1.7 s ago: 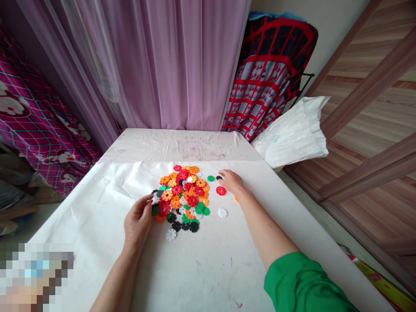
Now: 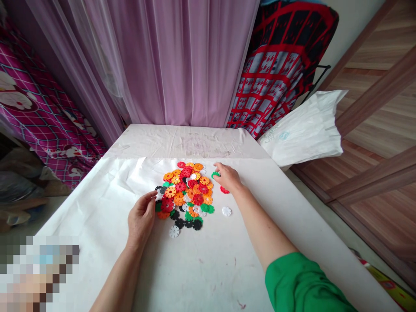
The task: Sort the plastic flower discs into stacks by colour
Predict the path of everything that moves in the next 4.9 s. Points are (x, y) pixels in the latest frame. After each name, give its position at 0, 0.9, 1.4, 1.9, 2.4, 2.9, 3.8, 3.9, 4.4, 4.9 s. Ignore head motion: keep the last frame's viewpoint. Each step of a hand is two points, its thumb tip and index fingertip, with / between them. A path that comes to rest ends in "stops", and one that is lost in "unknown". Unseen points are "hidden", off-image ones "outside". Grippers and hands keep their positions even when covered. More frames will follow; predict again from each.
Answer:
green flower disc: (205, 208) (205, 207) (208, 206) (218, 194) (216, 176) (215, 175) (215, 176) (215, 176) (215, 176) hidden
green flower disc: (211, 210) (211, 210) (211, 210) (211, 210) (211, 210) (211, 210) (211, 210) (211, 210) (213, 206) (216, 174)
right hand: (216, 176)/(212, 167) (204, 213)/(203, 209) (210, 209)/(205, 203) (219, 197)/(217, 194) (216, 177)/(216, 175) (214, 176)/(214, 174) (216, 182)/(214, 182) (214, 194)/(213, 196) (214, 206)/(212, 203) (217, 175)/(215, 173)

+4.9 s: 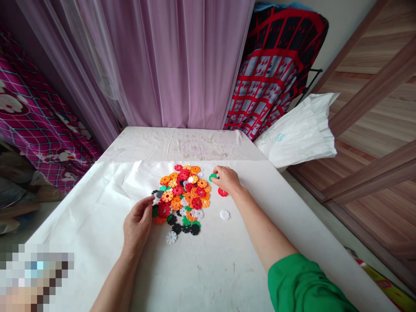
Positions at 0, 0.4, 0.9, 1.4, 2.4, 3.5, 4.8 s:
white flower disc: hidden (200, 213) (200, 213) (200, 213) (200, 213) (200, 209) (221, 214)
left hand: (151, 204)/(153, 200) (149, 204)/(153, 200) (150, 202)/(152, 197) (195, 221)/(178, 196) (170, 219)/(153, 204) (170, 208)/(159, 194) (163, 211)/(159, 201)
right hand: (214, 178)/(213, 176) (217, 182)/(214, 184) (229, 215)/(224, 210) (227, 213)/(222, 210) (222, 215)/(220, 210) (202, 212)/(202, 206) (226, 217)/(227, 217)

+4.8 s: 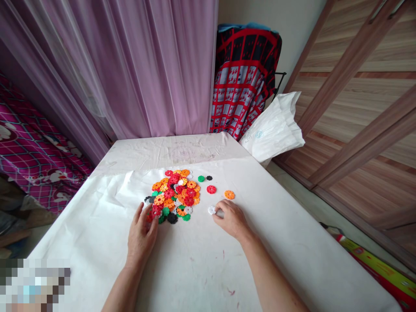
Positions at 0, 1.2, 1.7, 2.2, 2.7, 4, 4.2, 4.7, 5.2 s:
red flower disc: (188, 201) (212, 184) (212, 188) stops
white flower disc: hidden (191, 195) (191, 195) (191, 195) (192, 195) (226, 208) (217, 209) (212, 210) hidden
right hand: (216, 213)/(216, 213) (211, 188)/(210, 184) (212, 191)/(211, 189) (211, 192)/(210, 191) (193, 198)/(188, 194) (226, 211)/(223, 201) (219, 212)/(217, 201) (216, 213)/(213, 201) (205, 205)/(201, 204)

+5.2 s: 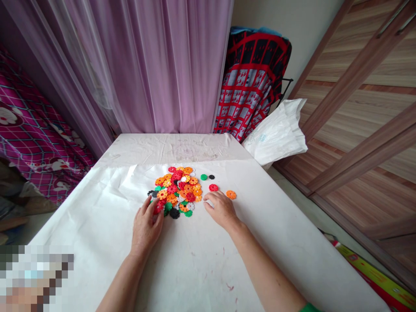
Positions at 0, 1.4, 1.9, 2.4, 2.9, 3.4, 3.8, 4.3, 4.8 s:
red flower disc: (190, 197) (208, 197) (209, 197) (214, 186) stops
orange flower disc: hidden hidden hidden (189, 189) (189, 189) (189, 188) (197, 185) (231, 194) (228, 196)
right hand: (206, 202)/(203, 201) (209, 197)/(209, 200) (209, 198)/(210, 194) (213, 187)/(215, 181) (210, 189)/(208, 189) (189, 192)/(187, 188) (196, 189)/(195, 182) (233, 197)/(229, 189) (228, 199)/(223, 191)

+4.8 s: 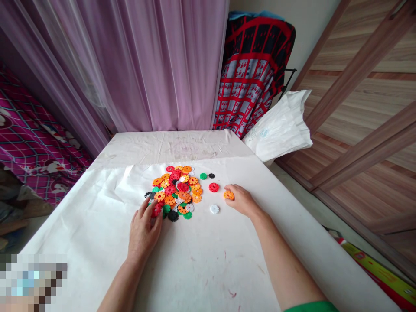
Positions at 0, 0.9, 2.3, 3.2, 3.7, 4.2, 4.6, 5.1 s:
orange flower disc: hidden hidden hidden (192, 183) (193, 180) (205, 175) (230, 196) (228, 196)
left hand: (159, 211)/(157, 201) (158, 210)/(157, 201) (159, 227)/(152, 212) (140, 209)/(130, 203) (139, 210)/(134, 203) stops
right hand: (229, 198)/(224, 189) (227, 200)/(221, 188) (236, 209)/(232, 206) (224, 197)/(217, 193) (193, 184)/(192, 178) (205, 179)/(203, 175) (230, 199)/(228, 195) (227, 200)/(225, 196)

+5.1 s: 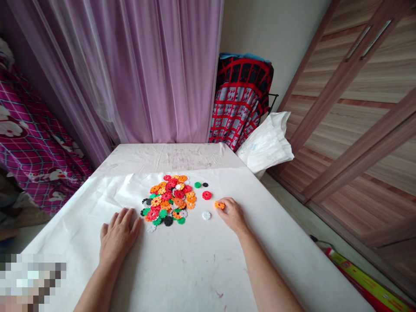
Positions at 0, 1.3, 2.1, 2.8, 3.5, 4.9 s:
orange flower disc: hidden hidden (188, 184) (189, 181) (184, 179) (220, 205)
right hand: (219, 208)/(217, 204) (185, 186)/(184, 183) (187, 188)/(187, 182) (187, 185)/(189, 181) (184, 187)/(186, 180) (218, 210)/(217, 197)

